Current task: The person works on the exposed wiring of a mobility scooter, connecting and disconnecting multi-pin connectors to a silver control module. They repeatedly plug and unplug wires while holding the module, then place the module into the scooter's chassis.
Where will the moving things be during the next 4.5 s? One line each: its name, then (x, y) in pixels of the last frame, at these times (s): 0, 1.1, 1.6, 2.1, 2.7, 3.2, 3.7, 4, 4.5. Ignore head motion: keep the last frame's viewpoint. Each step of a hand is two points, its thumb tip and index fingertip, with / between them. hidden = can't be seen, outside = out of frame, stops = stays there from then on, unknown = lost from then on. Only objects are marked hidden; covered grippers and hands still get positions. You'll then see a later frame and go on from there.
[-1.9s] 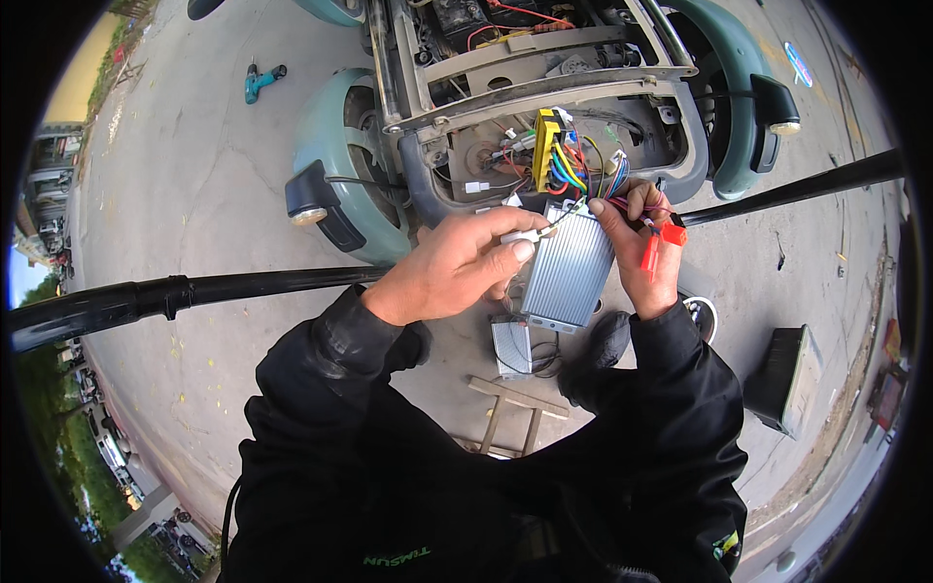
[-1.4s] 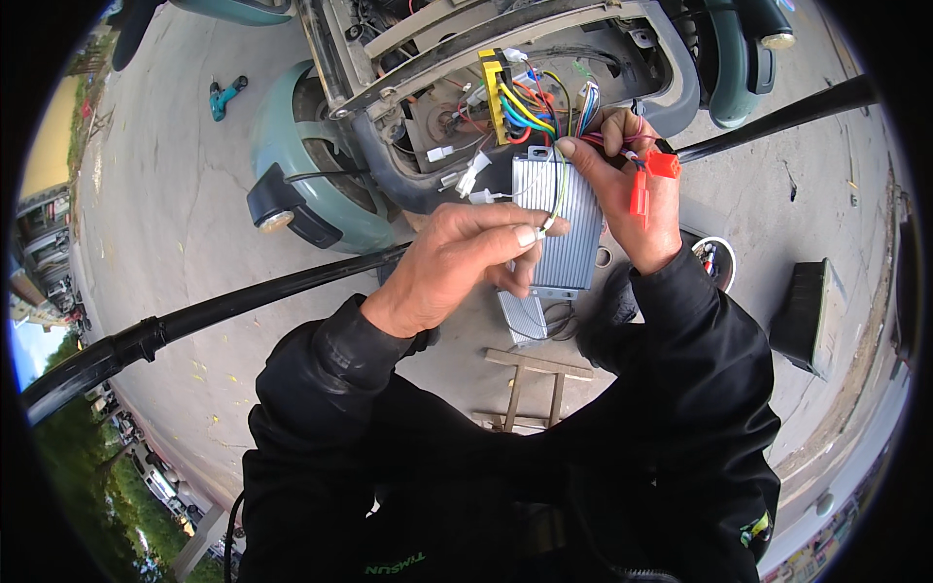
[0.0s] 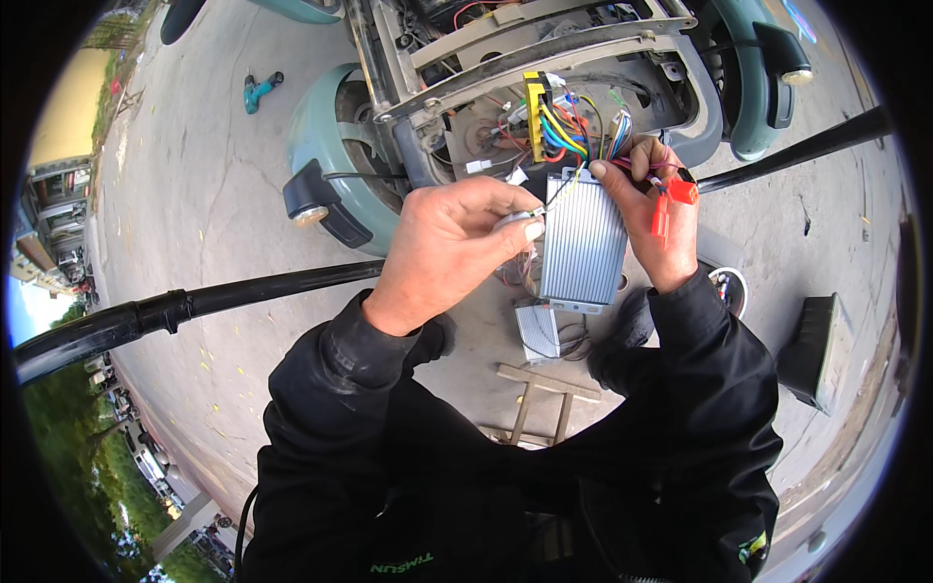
silver ribbed control module: (583, 240) (583, 244) (583, 242) (582, 242) (582, 245) (595, 248) (600, 236) (591, 229) (555, 229)
multicolored wire bundle with connectors: (574, 134) (576, 135) (578, 131) (575, 132) (571, 138) (572, 148) (587, 161) (587, 155) (552, 150)
left hand: (534, 228)/(536, 211) (531, 219)/(534, 209) (524, 210)/(526, 203) (515, 198)/(517, 192) (546, 219)/(540, 177) (586, 242)/(585, 221) (580, 252)/(601, 230) (598, 243)/(598, 221) (562, 229)/(555, 196)
right hand: (593, 167)/(636, 180) (594, 168)/(639, 180) (595, 168)/(637, 179) (595, 167)/(639, 179) (592, 172)/(636, 184) (612, 168)/(642, 177) (646, 167)/(642, 149) (641, 186)/(643, 176) (563, 238)/(563, 182)

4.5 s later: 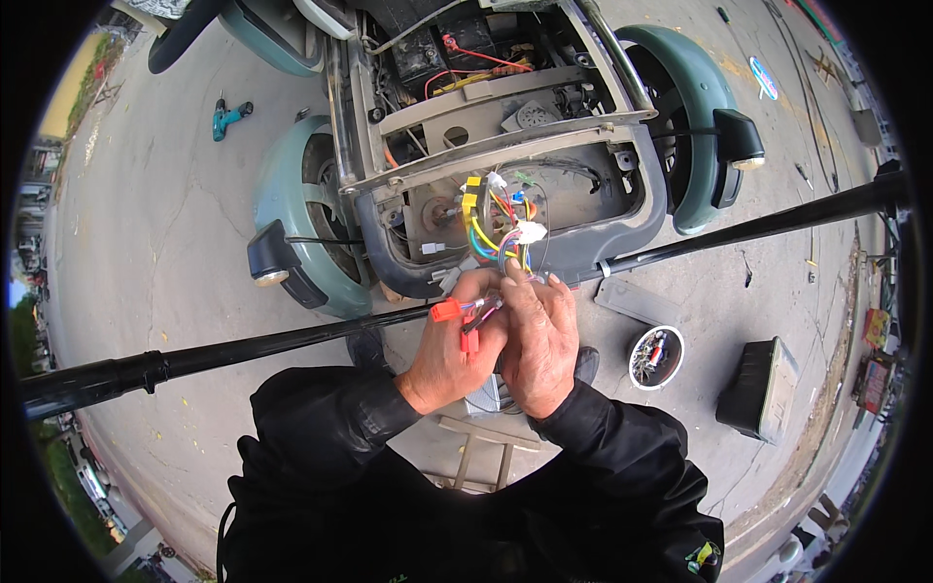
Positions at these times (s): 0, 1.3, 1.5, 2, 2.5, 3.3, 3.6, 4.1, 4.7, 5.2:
silver ribbed control module: (500, 313) (465, 333) (460, 336) (457, 336) (491, 358) (491, 355) (494, 349) (498, 349) (502, 352) (493, 359)
multicolored wire bundle with connectors: (503, 240) (443, 277) (437, 281) (437, 282) (473, 292) (479, 287) (472, 288) (472, 288) (481, 288) (485, 293)
left hand: (506, 313)/(502, 283) (397, 295)/(418, 303) (391, 295)/(415, 297) (392, 298)/(412, 304) (475, 367)/(496, 322) (464, 285)/(456, 287) (437, 306)/(433, 309) (463, 322)/(463, 308) (455, 317)/(454, 310) (475, 299)/(488, 297)
right hand: (506, 320)/(510, 275) (502, 313)/(500, 316) (483, 337)/(486, 334) (476, 338)/(480, 335) (513, 314)/(510, 316) (529, 296)/(522, 302) (534, 290)/(526, 296) (530, 291)/(524, 297) (534, 290)/(528, 296) (563, 284)/(579, 264)

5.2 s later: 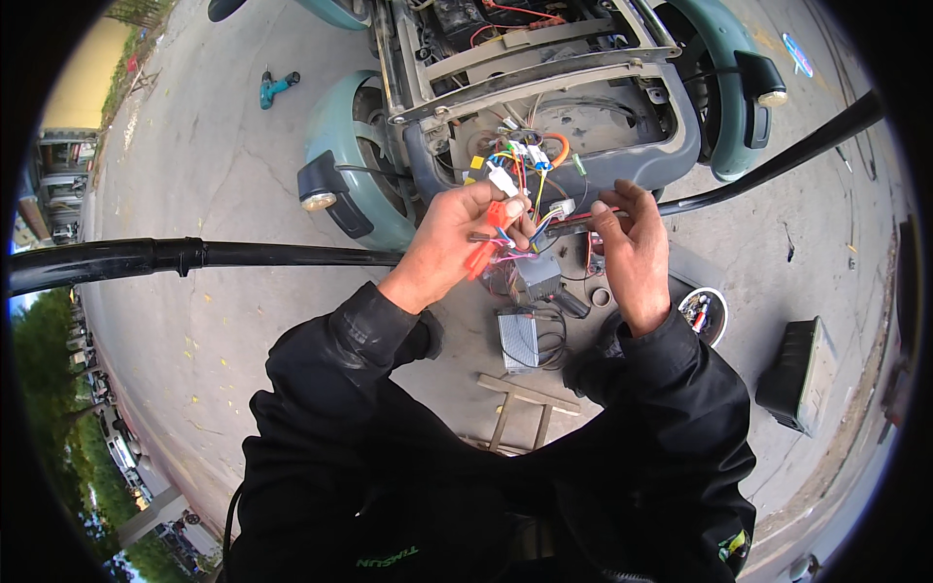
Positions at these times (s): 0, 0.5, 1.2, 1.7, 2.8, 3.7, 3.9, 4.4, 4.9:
silver ribbed control module: (535, 273) (547, 268) (540, 271) (542, 270) (526, 254) (526, 259) (524, 260) (540, 260) (529, 274)
left hand: (516, 202)/(529, 208) (541, 213)/(554, 214) (531, 216)/(535, 202) (537, 209)/(539, 202) (520, 211)/(530, 200) (504, 195)/(528, 198) (504, 194)/(528, 198) (498, 209)/(520, 209) (504, 260)/(519, 264)
right hand: (603, 199)/(617, 183) (559, 189)/(554, 181) (557, 217)/(553, 201) (557, 216)/(554, 208) (536, 223)/(549, 208) (534, 217)/(545, 205) (534, 216)/(543, 202) (569, 199)/(586, 180) (542, 227)/(566, 208)

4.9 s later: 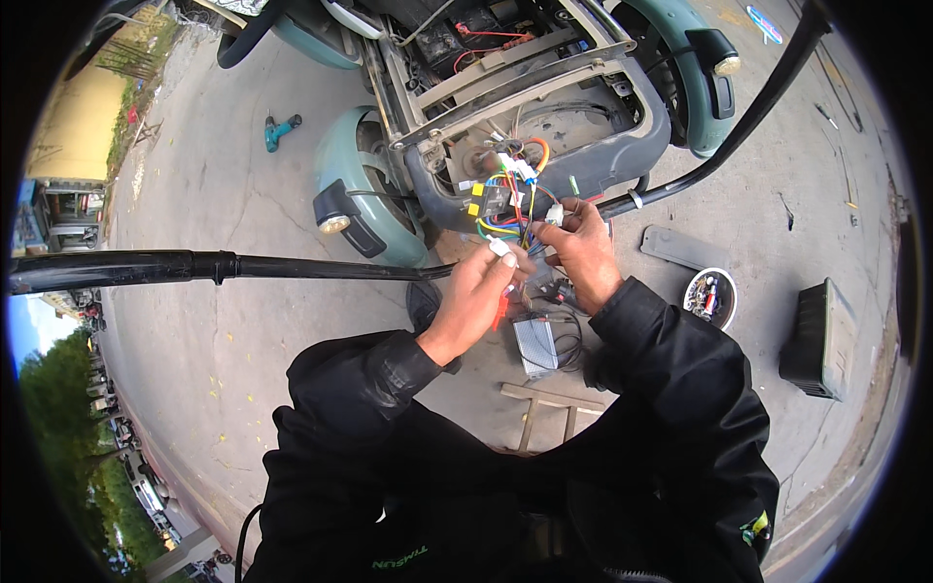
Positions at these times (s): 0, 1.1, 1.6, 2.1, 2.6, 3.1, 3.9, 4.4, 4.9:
silver ribbed control module: (531, 268) (509, 270) (477, 244) (489, 248) (522, 265) (529, 258) (524, 256) stops
multicolored wire bundle with connectors: (513, 213) (496, 220) (472, 212) (479, 221) (514, 231) stops
left hand: (505, 256)/(520, 259) (458, 206)/(455, 223) (431, 190)/(443, 201) (444, 204)/(455, 215) (484, 229)/(486, 250) (509, 261)/(503, 242) (514, 271)/(520, 275) (523, 278)/(523, 277) (525, 283)/(523, 276)
right hand: (536, 224)/(558, 207) (541, 227)/(539, 242) (515, 219)/(507, 225) (527, 232)/(528, 237) (550, 256)/(560, 230) (572, 227)/(570, 231) (555, 276)/(556, 274) (544, 283)/(544, 271) (567, 246)/(566, 245)

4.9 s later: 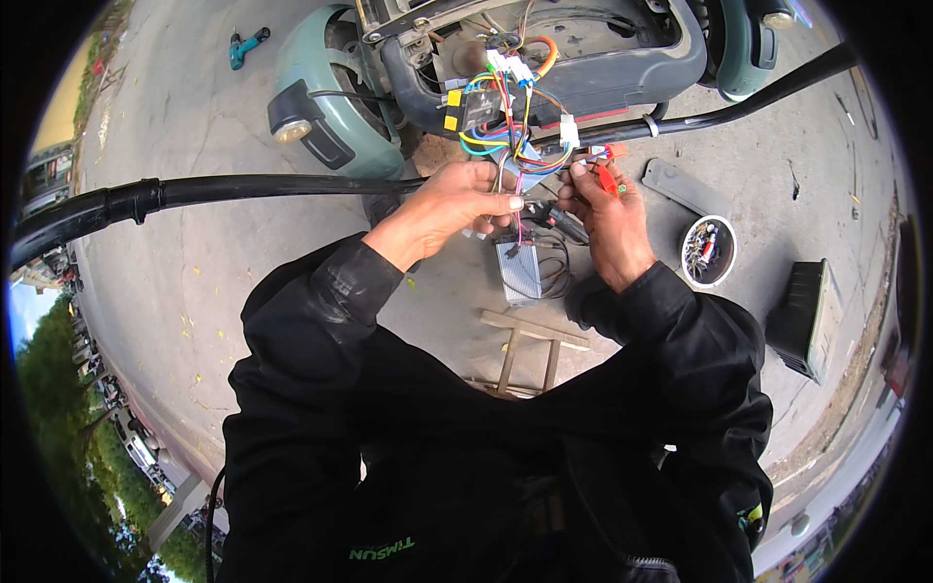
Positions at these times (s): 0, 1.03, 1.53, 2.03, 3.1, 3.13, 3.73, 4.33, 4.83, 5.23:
left hand: (522, 203)/(519, 195) (522, 197)/(516, 194) (514, 178)/(514, 190) (485, 175)/(502, 182) (511, 181)/(523, 186) (510, 182)/(522, 188) (506, 179)/(522, 189) (508, 187)/(522, 187) (506, 187)/(510, 177) (507, 187)/(514, 176)
right hand: (575, 164)/(573, 164) (570, 173)/(565, 174) (568, 175)/(564, 173) (577, 158)/(575, 158) (527, 210)/(530, 193) (521, 210)/(529, 192) (523, 204)/(515, 187) (522, 206)/(516, 188) (513, 211)/(514, 197) (514, 207)/(513, 202)

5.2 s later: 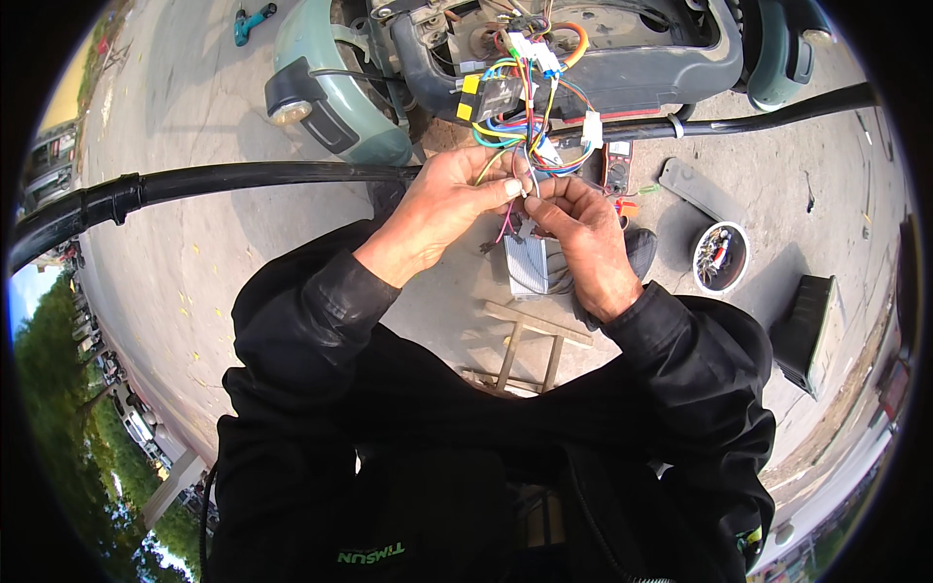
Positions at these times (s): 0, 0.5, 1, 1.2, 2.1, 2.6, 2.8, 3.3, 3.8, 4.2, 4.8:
left hand: (523, 183)/(530, 171) (521, 186)/(527, 175) (507, 180)/(518, 177) (508, 180)/(519, 178) (502, 179)/(511, 174) (496, 175)/(507, 165) (493, 171)/(506, 170) (495, 172)/(502, 177) (506, 192)/(500, 181) (488, 197)/(504, 185) (476, 204)/(481, 186)
right hand: (528, 205)/(528, 199) (525, 207)/(526, 206) (504, 200)/(513, 202) (501, 200)/(513, 201) (492, 198)/(508, 201) (515, 203)/(505, 200) (537, 183)/(511, 189) (521, 184)/(508, 189) (521, 176)/(516, 162) (523, 179)/(515, 164) (512, 182)/(503, 181)

